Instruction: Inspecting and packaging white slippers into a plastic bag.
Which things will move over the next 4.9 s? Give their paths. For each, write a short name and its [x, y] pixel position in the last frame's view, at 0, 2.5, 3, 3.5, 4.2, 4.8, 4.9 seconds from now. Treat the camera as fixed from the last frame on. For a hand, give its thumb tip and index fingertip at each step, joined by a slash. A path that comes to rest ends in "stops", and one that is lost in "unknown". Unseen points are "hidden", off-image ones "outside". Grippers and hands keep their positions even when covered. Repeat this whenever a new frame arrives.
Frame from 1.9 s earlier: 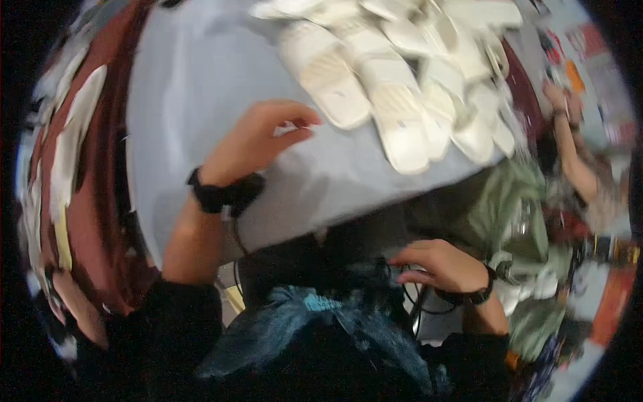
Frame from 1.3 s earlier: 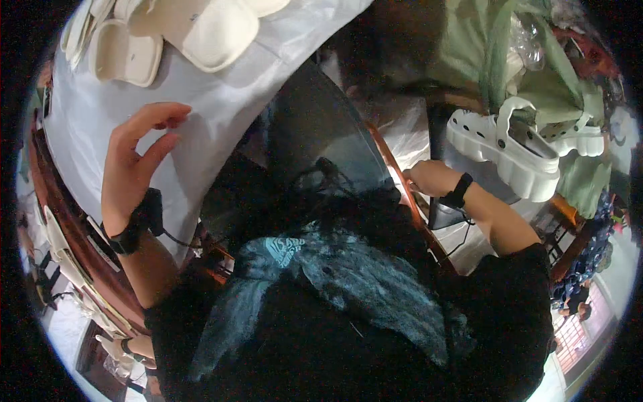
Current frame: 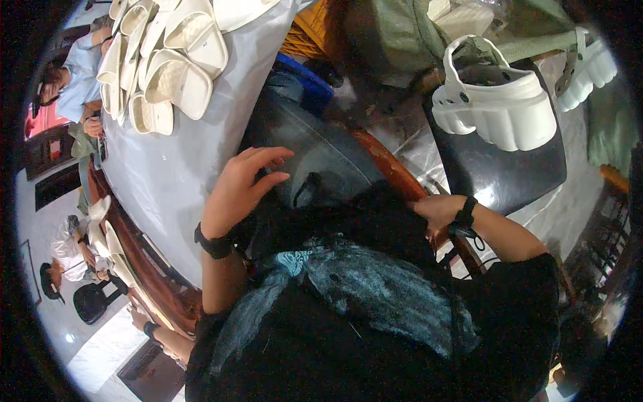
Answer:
left hand: [284, 176]/[288, 154] [296, 181]/[302, 159] [380, 201]/[386, 186] [364, 205]/[374, 194] [268, 278]/[273, 273] [271, 256]/[272, 206] [280, 246]/[281, 204]
right hand: [425, 236]/[415, 225] [416, 230]/[424, 224] [423, 202]/[423, 202] [434, 224]/[417, 199] [320, 210]/[291, 194] [256, 230]/[231, 222] [258, 227]/[233, 213]

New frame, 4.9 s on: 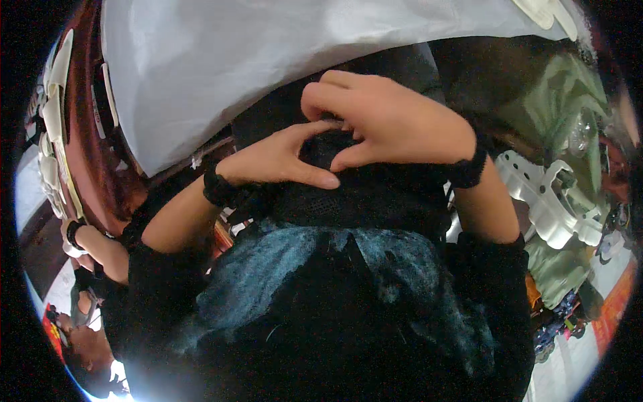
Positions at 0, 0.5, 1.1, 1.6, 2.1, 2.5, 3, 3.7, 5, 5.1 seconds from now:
left hand: [335, 187]/[338, 130] [312, 181]/[338, 126] [314, 222]/[355, 151] [318, 228]/[357, 154] [320, 223]/[357, 152] [317, 222]/[355, 151] [318, 225]/[358, 150] [318, 221]/[358, 149] stops
right hand: [340, 154]/[320, 115] [434, 204]/[420, 139] [442, 219]/[433, 155] [445, 223]/[440, 161] [446, 220]/[439, 158] [444, 220]/[438, 158] [443, 218]/[439, 158] [445, 218]/[438, 158] stops

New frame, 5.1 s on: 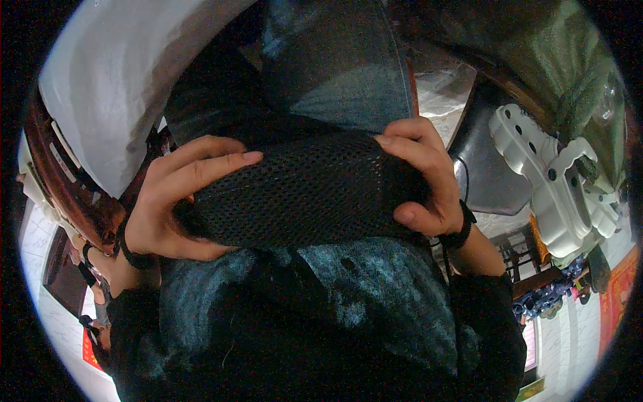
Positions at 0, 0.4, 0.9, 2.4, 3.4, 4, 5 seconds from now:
right hand: [390, 227]/[378, 141] [391, 226]/[377, 139] [389, 223]/[376, 138] [390, 224]/[377, 138] [393, 225]/[377, 136] [391, 220]/[377, 134] [390, 166]/[379, 111]

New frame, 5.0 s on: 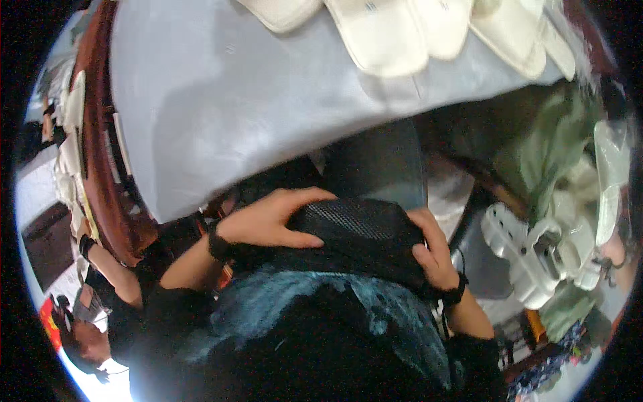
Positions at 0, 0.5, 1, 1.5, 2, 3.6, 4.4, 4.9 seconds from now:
white slide slipper: [72, 119] [72, 119] [72, 119] [87, 162] [137, 103] [171, 138] [188, 122] [191, 121]
white slide slipper: [77, 88] [77, 88] [77, 88] [81, 103] [145, 37] [138, 46] [232, 72] [228, 48]
left hand: [320, 244]/[335, 200] [321, 225]/[334, 180] [220, 218]/[224, 170] [86, 129]/[74, 128] [132, 115]/[118, 114] [158, 114]/[143, 89] [205, 88]/[193, 36] [205, 88]/[194, 31]
right hand: [412, 250]/[407, 214] [420, 221]/[420, 194] [373, 146]/[356, 126] [310, 164]/[288, 135] [276, 134]/[244, 85] [136, 119]/[131, 61] [235, 95]/[213, 64] [234, 74]/[207, 40]

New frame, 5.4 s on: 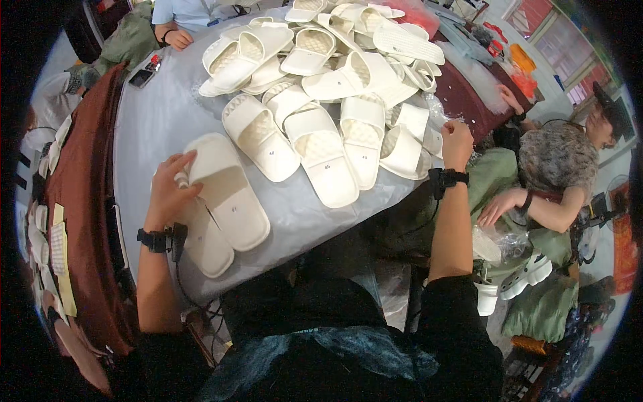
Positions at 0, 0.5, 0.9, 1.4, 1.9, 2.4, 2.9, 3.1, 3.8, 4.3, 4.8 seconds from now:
white slide slipper: [201, 225] [198, 225] [200, 226] [200, 225] [201, 227] [170, 230] stops
thin clear plastic loop fastener: hidden hidden hidden [453, 155] [479, 194] [349, 239] [283, 238] [287, 241] [281, 251] [264, 236] [221, 200]
left hand: [197, 188]/[192, 152] [200, 186]/[194, 151] [200, 187]/[194, 152] [200, 186]/[195, 151] [202, 185]/[194, 151] [261, 279]/[247, 228] [234, 278]/[231, 260] [225, 284]/[245, 267] [237, 238]/[265, 251] [224, 227]/[244, 237] [191, 216]/[210, 214]
right hand: [444, 127]/[448, 125] [450, 130]/[450, 128] [457, 136]/[457, 135] [456, 165]/[457, 164] [477, 207]/[479, 207] [384, 241]/[386, 241] [303, 227]/[302, 229] [308, 216]/[308, 216] [311, 256]/[312, 256] [294, 234]/[294, 233] [241, 193]/[243, 189]

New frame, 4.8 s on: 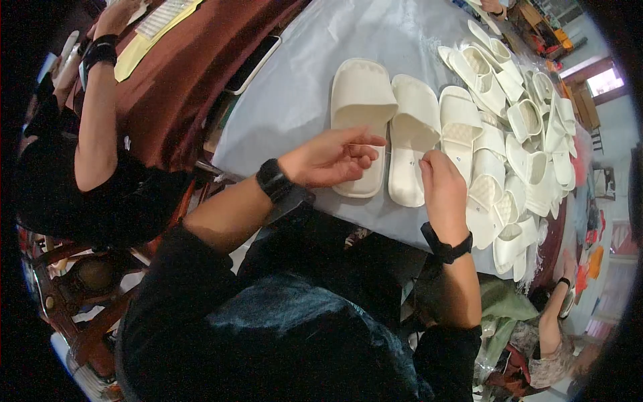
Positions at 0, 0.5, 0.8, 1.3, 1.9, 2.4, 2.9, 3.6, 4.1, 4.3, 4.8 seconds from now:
thin clear plastic loop fastener: [404, 149] [362, 100] [370, 87] [391, 81] [391, 93] [401, 72] [412, 83] [421, 89] [421, 93] [422, 94] [422, 87]
left hand: [363, 129]/[379, 146] [325, 72]/[323, 66] [350, 63]/[339, 60] [396, 66]/[392, 66] [393, 80]/[392, 77] [409, 64]/[404, 65] [403, 78]/[398, 76] [414, 87]/[413, 90] stops
right hand: [424, 163]/[429, 162] [405, 154]/[408, 135] [395, 146]/[400, 122] [385, 137]/[398, 123] [382, 143]/[398, 119] [423, 87]/[426, 66] [425, 84]/[424, 86] [435, 84]/[430, 85] [427, 88]/[426, 88] [431, 87]/[428, 88] [444, 88]/[442, 80]

